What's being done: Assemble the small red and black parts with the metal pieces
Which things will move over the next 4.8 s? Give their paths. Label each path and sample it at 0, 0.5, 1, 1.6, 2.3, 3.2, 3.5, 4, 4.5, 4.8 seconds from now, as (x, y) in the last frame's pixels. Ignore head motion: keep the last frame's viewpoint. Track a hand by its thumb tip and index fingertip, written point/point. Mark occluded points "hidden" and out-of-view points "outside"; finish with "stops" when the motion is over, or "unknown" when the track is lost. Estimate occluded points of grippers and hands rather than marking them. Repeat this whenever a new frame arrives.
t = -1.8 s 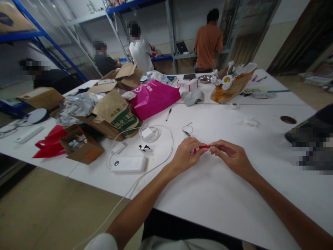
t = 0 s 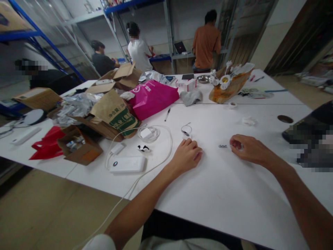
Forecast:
left hand: (201, 154)/(202, 153) (207, 165)/(202, 155) (208, 161)/(206, 155) (208, 163)/(207, 158) (202, 161)/(201, 154) (195, 161)/(196, 160) (197, 145)/(195, 145) (182, 131)/(183, 129) (185, 131)/(183, 132) (185, 132)/(184, 129)
right hand: (235, 148)/(233, 147) (231, 148)/(230, 147) (230, 148)/(229, 147) (230, 148)/(228, 147) (229, 148)/(228, 147) (229, 147)/(229, 146) (238, 131)/(239, 136) (244, 126)/(243, 137) (240, 129)/(240, 139) (239, 130)/(238, 139)

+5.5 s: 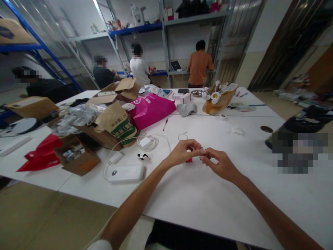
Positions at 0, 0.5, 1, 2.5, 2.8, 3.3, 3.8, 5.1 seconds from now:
small black plastic sleeve: (196, 150) (206, 154) (202, 154) (200, 156) (200, 157) (191, 145) (192, 146) (195, 159)
tiny metal piece: hidden hidden hidden hidden (203, 155) (216, 143) (217, 143) (223, 153)
left hand: (207, 151)/(202, 152) (198, 159)/(198, 156) (197, 156)/(195, 160) (200, 157)/(201, 154) (199, 154)/(202, 153) (190, 144)/(193, 143) (198, 152)/(195, 142) (200, 170)/(197, 156)
right hand: (201, 157)/(203, 159) (202, 156)/(203, 156) (208, 152)/(208, 164) (203, 157)/(203, 155) (203, 157)/(203, 155) (216, 146)/(218, 143) (217, 144)/(220, 142) (223, 153)/(223, 152)

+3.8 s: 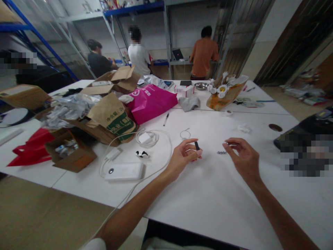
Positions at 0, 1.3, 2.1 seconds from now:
small black plastic sleeve: (197, 146) (198, 159) (196, 157)
tiny metal piece: (224, 142) (228, 152) (227, 152)
left hand: (204, 153)/(199, 141) (203, 170)/(200, 156) (200, 168)/(199, 155)
right hand: (224, 144)/(227, 142) (228, 153)/(228, 152) (228, 153)/(228, 152)

